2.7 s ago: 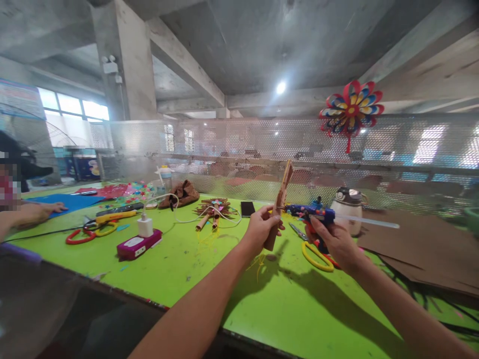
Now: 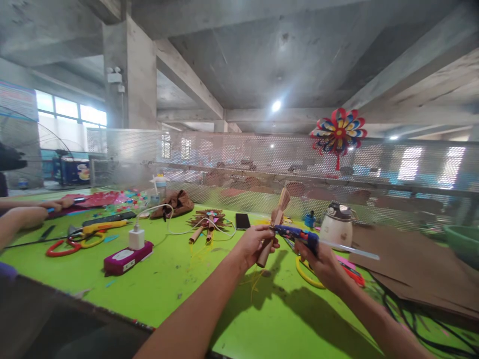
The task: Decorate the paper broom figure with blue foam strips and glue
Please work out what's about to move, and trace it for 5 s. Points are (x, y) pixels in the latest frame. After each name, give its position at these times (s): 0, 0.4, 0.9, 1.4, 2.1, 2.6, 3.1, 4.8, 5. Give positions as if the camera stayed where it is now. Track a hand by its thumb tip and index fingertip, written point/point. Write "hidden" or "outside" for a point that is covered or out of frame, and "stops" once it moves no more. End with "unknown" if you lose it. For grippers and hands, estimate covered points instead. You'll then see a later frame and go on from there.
brown paper broom figure: (274, 225) (275, 227) (275, 226) (273, 225) (272, 220) (275, 221) (276, 222) (265, 216) (266, 217)
blue hot glue gun: (299, 237) (306, 232) (303, 234) (302, 237) (316, 227) (312, 231) (313, 232) (303, 242) (296, 262)
left hand: (275, 236)/(276, 232) (277, 237)/(276, 231) (276, 237)/(276, 232) (274, 235)/(275, 231) (272, 231)/(271, 227) (275, 233)/(274, 230) (278, 234)/(276, 231) (268, 227)/(263, 225) (268, 228)/(265, 227)
right hand: (300, 246)/(298, 253) (305, 240)/(304, 252) (302, 244)/(302, 253) (301, 248)/(302, 254) (313, 236)/(310, 240) (308, 241)/(306, 244) (309, 239)/(307, 246) (297, 250)/(300, 246) (295, 275)/(299, 268)

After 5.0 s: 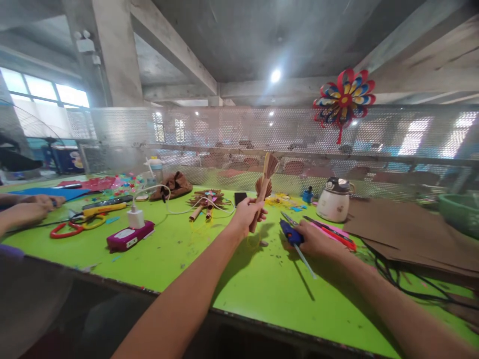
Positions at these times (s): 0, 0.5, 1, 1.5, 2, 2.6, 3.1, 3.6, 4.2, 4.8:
brown paper broom figure: (262, 192) (266, 194) (301, 196) (304, 198) (304, 199) (299, 194) (300, 193) (296, 193) (301, 193) (300, 193)
blue hot glue gun: (291, 233) (290, 245) stops
left hand: (264, 203)/(260, 203) (271, 207)/(264, 205) (284, 221)/(281, 215) (292, 221)/(285, 218) (292, 219)/(285, 222) (290, 216)/(285, 219) (287, 217)/(290, 217) (280, 207)/(288, 219) stops
right hand: (290, 244)/(293, 238) (295, 240)/(291, 231) (303, 206)/(308, 199) (305, 205)/(308, 202) (299, 212)/(304, 213) (292, 221)/(291, 215) (293, 220)/(294, 212) (292, 221)/(290, 205) (298, 219)/(292, 207) (297, 220)/(290, 206)

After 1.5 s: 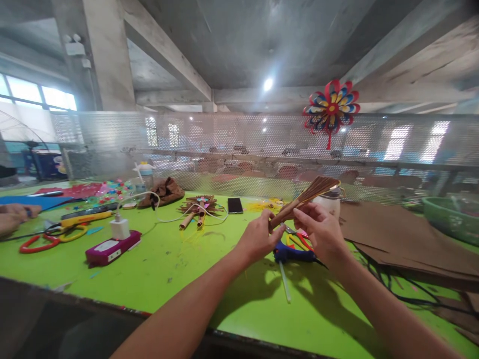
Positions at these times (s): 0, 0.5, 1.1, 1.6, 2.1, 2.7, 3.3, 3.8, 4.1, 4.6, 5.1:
brown paper broom figure: (296, 204) (296, 205) (291, 201) (292, 200) (288, 200) (293, 200) (292, 200) (290, 203) (290, 202) (286, 208) (287, 209)
left hand: (285, 229)/(278, 226) (285, 227)/(278, 230) (283, 224)/(278, 226) (279, 225)/(283, 225) (272, 215)/(281, 227) (276, 214)/(285, 225) (274, 212)/(284, 227) (274, 213)/(284, 228) (274, 213)/(283, 228) (272, 210)/(283, 230) (272, 218)/(285, 225)
right hand: (297, 212)/(300, 209) (291, 219)/(296, 220) (285, 229)/(284, 223) (286, 227)/(287, 219) (285, 229)/(283, 212) (290, 226)/(284, 214) (289, 227)/(282, 213) (288, 229)/(280, 214) (287, 230)/(280, 214) (285, 229)/(280, 212) (302, 212)/(301, 216)

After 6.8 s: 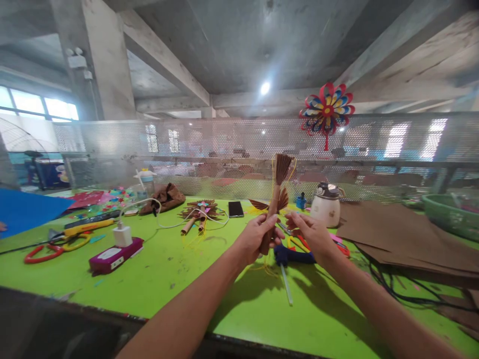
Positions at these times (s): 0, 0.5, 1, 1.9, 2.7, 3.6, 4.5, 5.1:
brown paper broom figure: (274, 204) (275, 205) (275, 203) (254, 200) (267, 199) (267, 200) (269, 202) (267, 204)
blue hot glue gun: (287, 255) (287, 255) (287, 255) (307, 208) (306, 209) (305, 209) (304, 211) (301, 214)
left hand: (278, 217)/(279, 222) (278, 218)/(281, 222) (277, 218)/(275, 221) (254, 203)/(264, 210) (261, 206)/(275, 214) stops
right hand: (291, 215)/(285, 219) (291, 216)/(290, 224) (295, 218)/(291, 224) (306, 220)/(298, 222) (303, 214)/(299, 228) (303, 214)/(296, 225) (300, 216)/(294, 226) (296, 220)/(295, 232)

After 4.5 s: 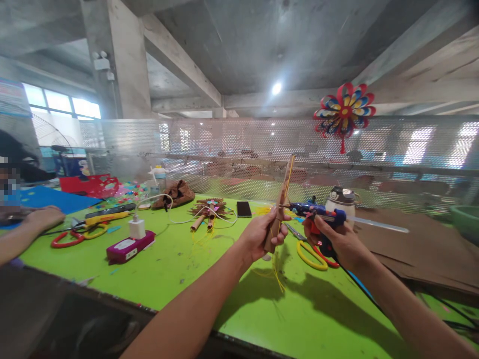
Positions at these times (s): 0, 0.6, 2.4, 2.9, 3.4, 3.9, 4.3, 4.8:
brown paper broom figure: (281, 203) (279, 205) (271, 201) (294, 204) (304, 211) (296, 206) (290, 203) (292, 203)
blue hot glue gun: (320, 214) (316, 218) hidden (301, 263) stops
left hand: (275, 210)/(288, 219) (273, 210)/(287, 219) (267, 207)/(276, 216) (290, 218)/(286, 228) (299, 226)/(295, 237) (292, 219)/(290, 230) (288, 217)/(287, 226) (291, 220)/(286, 228)

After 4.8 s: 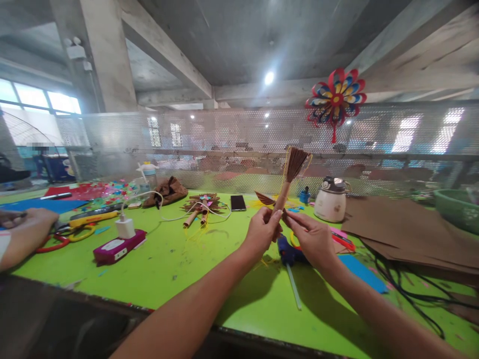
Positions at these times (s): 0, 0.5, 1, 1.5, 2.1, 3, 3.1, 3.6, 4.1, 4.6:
brown paper broom figure: (283, 194) (282, 196) (280, 198) (273, 199) (263, 195) (261, 194) (264, 193) (268, 196) (270, 205) (278, 207)
left hand: (282, 212)/(277, 220) (283, 215)/(277, 223) (283, 215)/(278, 224) (276, 210)/(273, 217) (265, 205)/(264, 209) (271, 206)/(261, 206) (277, 211)/(264, 207) (287, 220)/(271, 214) (287, 216)/(281, 219) (287, 220)/(289, 221)
right hand: (288, 220)/(282, 213) (287, 227)/(280, 213) (282, 228)/(276, 215) (291, 213)/(294, 201) (303, 208)/(306, 214) (283, 223)/(288, 235) (284, 221)/(284, 230) (287, 221)/(286, 225) (291, 223)/(281, 219) (291, 224)/(282, 222)

